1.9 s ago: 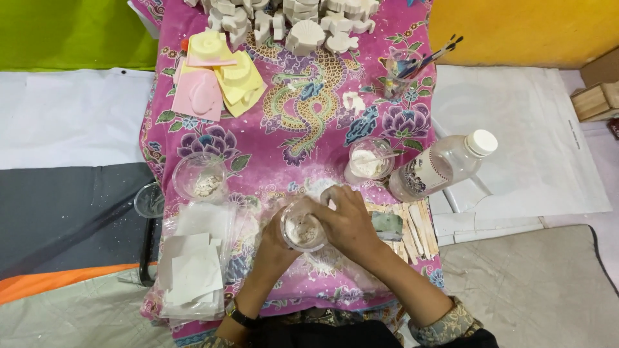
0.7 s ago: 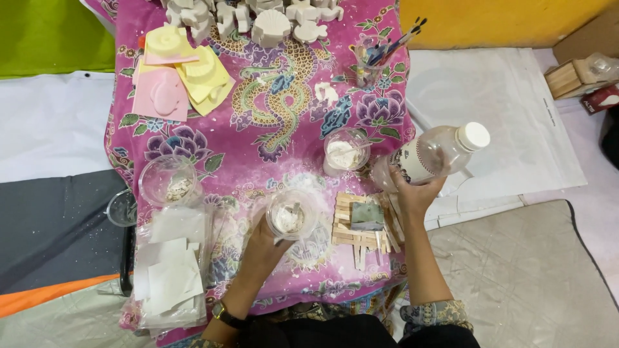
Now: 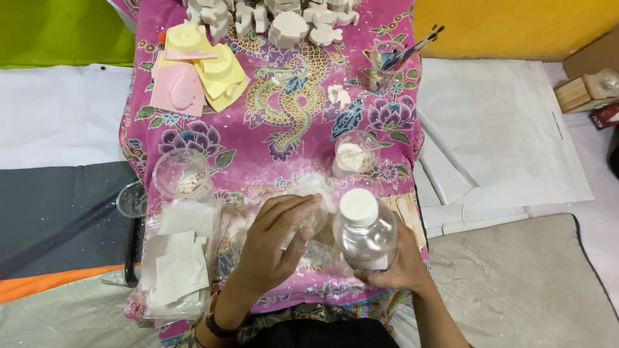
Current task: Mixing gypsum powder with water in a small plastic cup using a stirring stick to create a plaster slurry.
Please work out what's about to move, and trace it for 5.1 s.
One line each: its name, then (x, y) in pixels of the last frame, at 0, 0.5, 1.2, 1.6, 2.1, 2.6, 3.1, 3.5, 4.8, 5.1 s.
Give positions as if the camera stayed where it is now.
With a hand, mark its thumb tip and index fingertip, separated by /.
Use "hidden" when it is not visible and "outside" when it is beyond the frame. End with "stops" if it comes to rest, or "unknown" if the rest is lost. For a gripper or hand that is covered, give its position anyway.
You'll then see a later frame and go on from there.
clear plastic water bottle: (367, 238) (347, 252) (346, 243) (360, 245) (361, 239) (363, 236) (363, 234) (363, 233) (363, 233) (359, 229)
white bottle cap: (358, 207) (327, 233) (308, 214) (246, 186) (241, 190) (236, 190) (236, 189) (236, 189) (234, 188) (238, 192)
left hand: (309, 231)/(317, 202) (312, 239)/(327, 215) (318, 233)/(315, 204) (251, 191)/(252, 177) (247, 196)/(250, 184) (243, 197)/(246, 184) (242, 197)/(247, 184) (241, 197)/(246, 183) (240, 197)/(244, 183) (248, 201)/(250, 184)
right hand: (358, 273)/(371, 202) (346, 290)/(345, 222) (348, 278)/(358, 215) (365, 280)/(374, 217) (375, 277)/(378, 212) (379, 274)/(378, 208) (377, 272)/(378, 206) (378, 273)/(378, 205) (376, 273)/(377, 205) (364, 265)/(374, 204)

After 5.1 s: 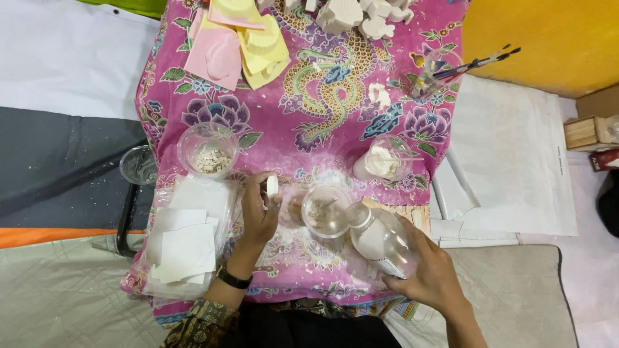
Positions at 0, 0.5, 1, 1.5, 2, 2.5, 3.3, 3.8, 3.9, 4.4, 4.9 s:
clear plastic mixing cup: (327, 212) (327, 212) (327, 212) (327, 212) (327, 212) (327, 212) (327, 212) (325, 213) (323, 213) (322, 218) (314, 207)
clear plastic water bottle: (382, 241) (377, 250) (379, 259) (384, 278) (394, 292) (395, 309) (469, 181) (446, 171) stops
white bottle cap: (272, 186) (332, 217) (366, 237) (405, 258) (419, 285) (442, 294) (526, 167) (491, 152) stops
left hand: (278, 195)/(278, 176) (338, 233)/(337, 202) (363, 255)/(370, 217) (388, 267)/(407, 244) (411, 315)/(418, 257) (419, 320)/(439, 255) (311, 260)/(281, 185) (327, 243)/(315, 188) (325, 241)/(314, 191) (318, 223)/(314, 196) (312, 214)/(303, 189)
right hand: (381, 276)/(401, 217) (376, 289)/(398, 224) (372, 294)/(395, 230) (390, 324)/(383, 244) (406, 334)/(382, 252) (424, 313)/(435, 235) (430, 194)/(494, 169) (413, 185)/(470, 162) (415, 183)/(473, 161) (367, 225)/(364, 217) (333, 203)/(329, 206)

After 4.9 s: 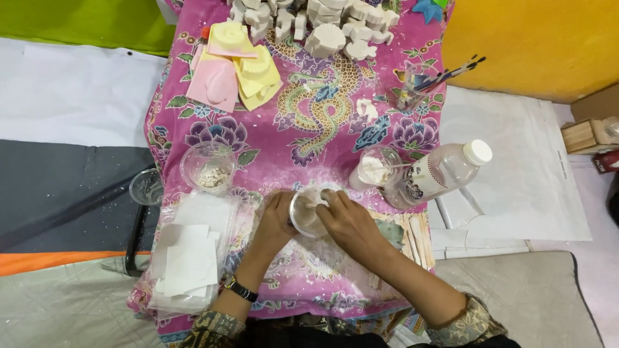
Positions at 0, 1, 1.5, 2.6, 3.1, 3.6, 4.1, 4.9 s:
wooden stirring stick: (311, 204) (309, 220) (309, 210) hidden (310, 215) (307, 216) (307, 212) (308, 208)
right hand: (328, 207)/(324, 210) (326, 223)/(329, 230) (326, 217)/(328, 223) (323, 211)/(325, 221) (326, 214)/(328, 224) (324, 217)/(329, 226) (319, 211)/(323, 217) (324, 217)/(328, 224)

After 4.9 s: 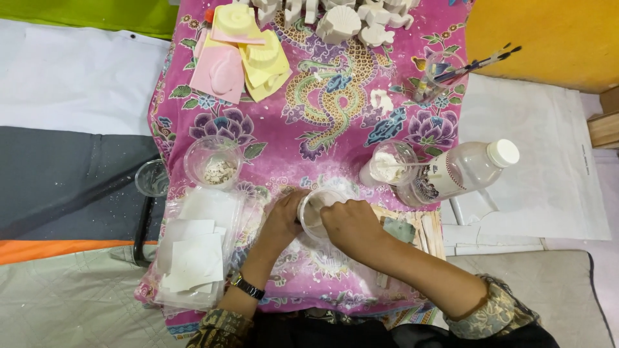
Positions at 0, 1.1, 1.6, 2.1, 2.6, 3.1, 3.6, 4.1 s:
wooden stirring stick: (316, 207) hidden hidden hidden (318, 210) (315, 220) (309, 222) (309, 223)

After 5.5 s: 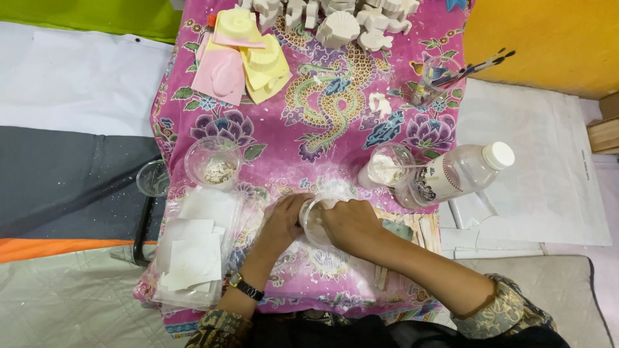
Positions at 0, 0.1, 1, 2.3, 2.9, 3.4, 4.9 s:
right hand: (330, 222)/(339, 229) (326, 217)/(336, 224) (327, 212)/(331, 221) (327, 221)/(335, 229) (330, 219)/(335, 226) (336, 213)/(338, 221) (327, 211)/(329, 217)

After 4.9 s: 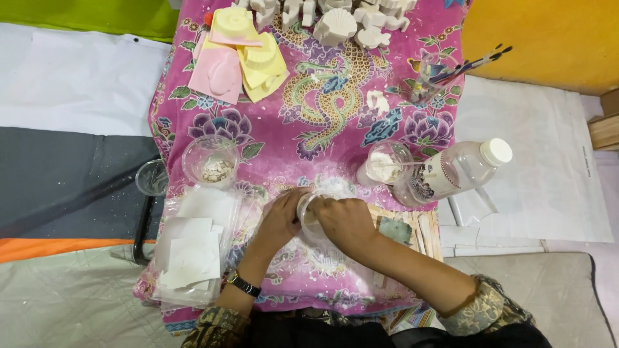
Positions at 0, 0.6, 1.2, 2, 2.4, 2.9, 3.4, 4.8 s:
right hand: (325, 209)/(327, 215) (330, 210)/(330, 218) (332, 215)/(335, 224) (321, 213)/(322, 220) (337, 213)/(336, 218) (335, 212)/(338, 220) (331, 219)/(335, 229) (329, 219)/(337, 226)

